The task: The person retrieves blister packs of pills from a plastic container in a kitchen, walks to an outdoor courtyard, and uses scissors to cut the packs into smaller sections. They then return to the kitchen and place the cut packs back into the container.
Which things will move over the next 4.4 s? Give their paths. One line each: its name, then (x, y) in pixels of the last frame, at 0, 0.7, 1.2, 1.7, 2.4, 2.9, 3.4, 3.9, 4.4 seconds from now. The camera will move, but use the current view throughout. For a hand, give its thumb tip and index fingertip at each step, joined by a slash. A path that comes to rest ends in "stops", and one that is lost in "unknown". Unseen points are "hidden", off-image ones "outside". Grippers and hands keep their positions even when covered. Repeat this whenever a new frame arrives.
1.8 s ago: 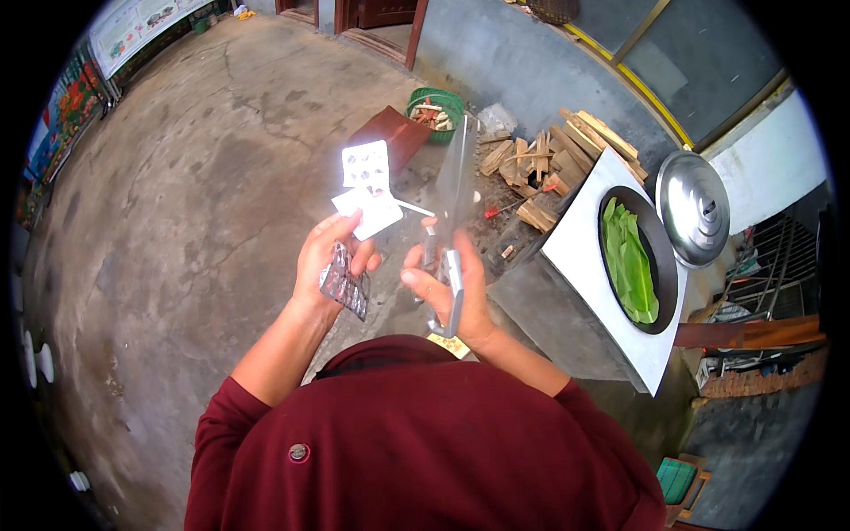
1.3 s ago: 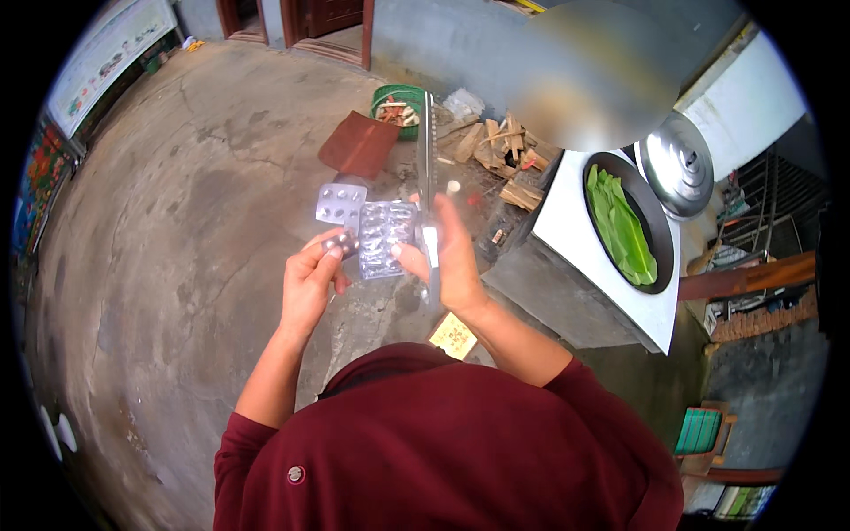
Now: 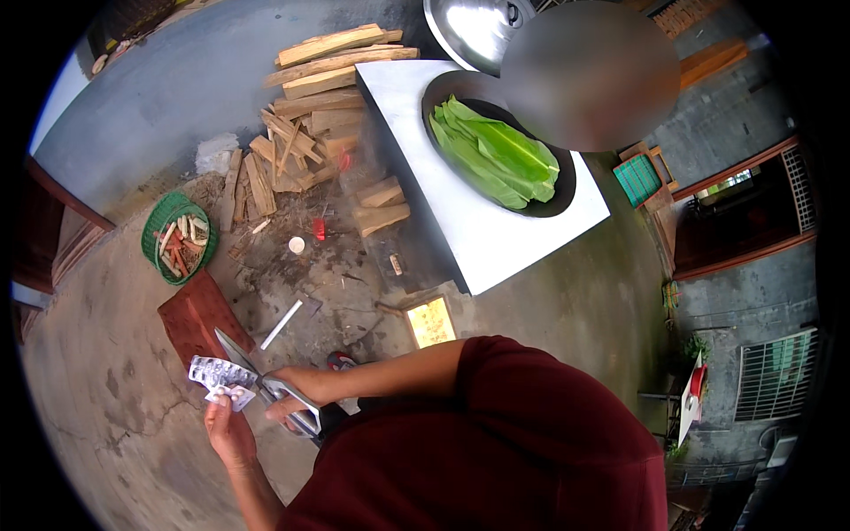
grey-handled kitchen scissors: (268, 385) (258, 417) (250, 412) (237, 369) (189, 428) (169, 432) (171, 485) (165, 472) (154, 493)
small notched pill blister pack: (231, 396) (262, 387) (245, 395) (224, 361) (169, 418) (145, 509) (151, 524) (148, 524) hidden
large silver blister pack: (219, 373) (255, 355) (385, 199) (392, 188) (392, 188) (392, 188) (392, 188) hidden hidden
left hand: (221, 398)/(225, 387) (257, 385)/(265, 383) (242, 393)/(248, 383) (222, 357)/(226, 343) (165, 420)/(169, 402) (137, 509)/(144, 499) (146, 522)/(150, 516) (141, 522)/(142, 516) unknown
right hand: (271, 416)/(269, 406) (267, 371)/(268, 368) (387, 210)/(385, 209) (274, 363)/(272, 370) (208, 436)/(200, 443) (212, 464)/(161, 414) (212, 515)/(168, 473) (201, 497)/(177, 471) (186, 523)/(151, 483)

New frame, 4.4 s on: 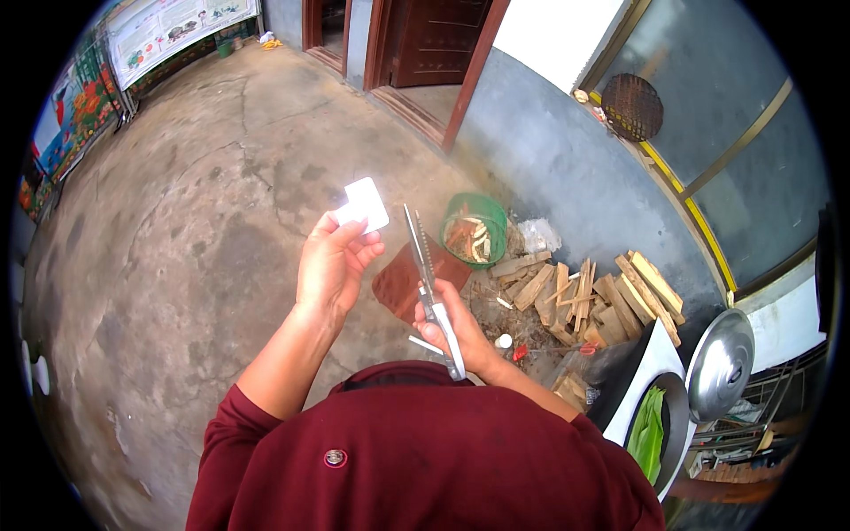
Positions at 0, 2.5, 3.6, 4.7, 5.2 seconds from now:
grey-handled kitchen scissors: (430, 292) (346, 216) (373, 66) (443, 31) (471, 19)
small notched pill blister pack: (363, 207) (289, 195) (341, 52) (422, 11) (468, 13)
left hand: (362, 216)/(359, 213) (290, 189)/(297, 187) (338, 51)/(345, 52) (421, 11)/(422, 11) (469, 13)/(470, 14)
right hand: (417, 330)/(424, 284) (349, 226)/(345, 224) (369, 66)/(367, 73) (439, 29)/(439, 34) (468, 15)/(469, 22)

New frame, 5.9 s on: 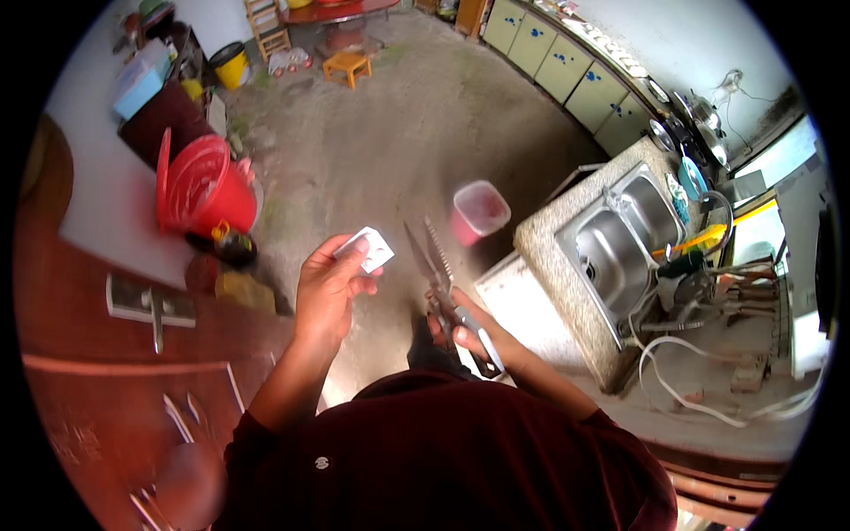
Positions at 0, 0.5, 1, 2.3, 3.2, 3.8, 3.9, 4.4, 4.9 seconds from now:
grey-handled kitchen scissors: (448, 295) (417, 93) (410, 12) outside outside stops
small notched pill blister pack: (368, 250) (392, 77) (381, 5) outside outside stops
left hand: (363, 245)/(368, 239) (387, 73)/(392, 74) (383, 5)/(385, 3) outside outside outside stops
right hand: (451, 332)/(432, 299) (419, 117)/(407, 118) (412, 22)/(409, 34) outside outside outside stops

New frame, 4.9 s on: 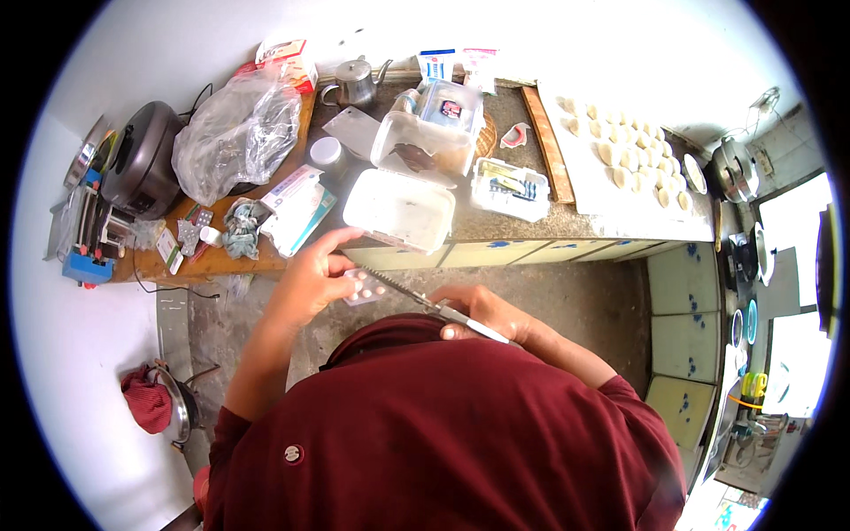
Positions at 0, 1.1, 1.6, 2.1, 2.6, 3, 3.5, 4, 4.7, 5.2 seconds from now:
grey-handled kitchen scissors: (422, 301) (544, 269) (562, 289) (555, 228) (554, 210) stops
small notched pill blister pack: (363, 285) (404, 238) (494, 187) hidden hidden hidden hidden hidden hidden hidden
translucent hinged plastic container: (404, 196) (404, 196) (404, 196) (404, 196) (401, 202) (400, 208) (395, 206) (402, 211) (389, 211) (394, 213)
pink denture: (514, 135) (514, 135) (514, 135) (514, 135) (514, 135) (514, 135) (514, 135) (514, 135) (522, 126) (428, 193)
left hand: (358, 286)/(363, 234) (396, 232)/(396, 230) (490, 193)/(491, 193) (411, 246)/(412, 253) (378, 232)/(381, 244) (379, 245)/(381, 247) (369, 247)/(366, 244) (351, 237)/(346, 225) (347, 251)/(344, 240) (356, 246)/(353, 241)
right hand: (442, 335)/(434, 305) (533, 268)/(534, 273) (546, 293)/(548, 298) (552, 245)/(561, 234) (525, 188)/(527, 181) (458, 154)/(465, 148) (432, 232)/(432, 200) (479, 141)/(466, 150) (523, 136)/(527, 120) (425, 185)/(418, 166)

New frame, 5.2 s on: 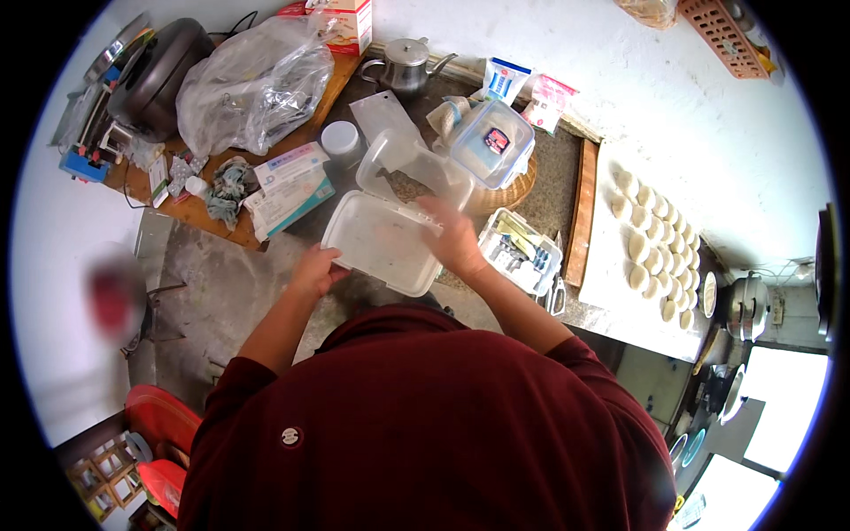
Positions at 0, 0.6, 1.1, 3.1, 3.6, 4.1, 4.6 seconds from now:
pink denture: (432, 226) (380, 249) hidden hidden hidden hidden hidden
white and pink medicine box: (290, 165) (290, 165) (290, 165) (296, 161) (259, 166) stops
left hand: (338, 251)/(337, 240) (323, 235)/(339, 236) (310, 230)/(339, 241) (284, 184)/(274, 154) (261, 194)/(236, 168) (252, 190)/(237, 163) (273, 226)/(266, 228)
right hand: (428, 223)/(429, 199) (451, 216)/(460, 189) (456, 248)/(445, 236) (427, 315)/(428, 310) (436, 314)/(436, 308) (435, 313)/(435, 308) (429, 312)/(428, 307)

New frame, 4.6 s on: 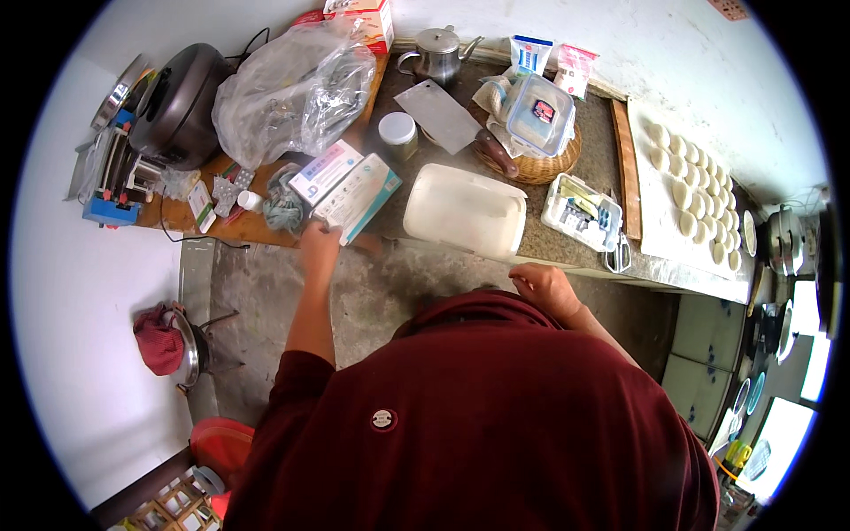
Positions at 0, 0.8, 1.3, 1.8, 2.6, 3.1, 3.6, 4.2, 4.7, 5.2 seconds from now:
translucent hinged plastic container: (465, 211) (465, 211) (465, 211) (465, 211) (465, 211) (465, 211) (465, 211) (465, 211) (465, 211) (429, 202)
white and teal carton: (356, 198) (346, 193) (379, 175) (413, 163) (409, 220) outside outside (340, 1) outside outside
left hand: (339, 228)/(330, 232) (338, 209)/(333, 215) (403, 214)/(397, 214) (405, 209)/(401, 208) (326, 194)/(331, 188) (290, 258)/(297, 255) (321, 319)/(325, 315) (324, 286)/(328, 282) (384, 226)/(378, 213) (366, 188)/(354, 177)
right hand: (518, 282)/(516, 277) (459, 256)/(454, 227) (439, 216)/(433, 202) (471, 206)/(459, 204) (461, 234)/(447, 214) outside outside outside (544, 193)/(543, 193) (485, 224)/(491, 203)

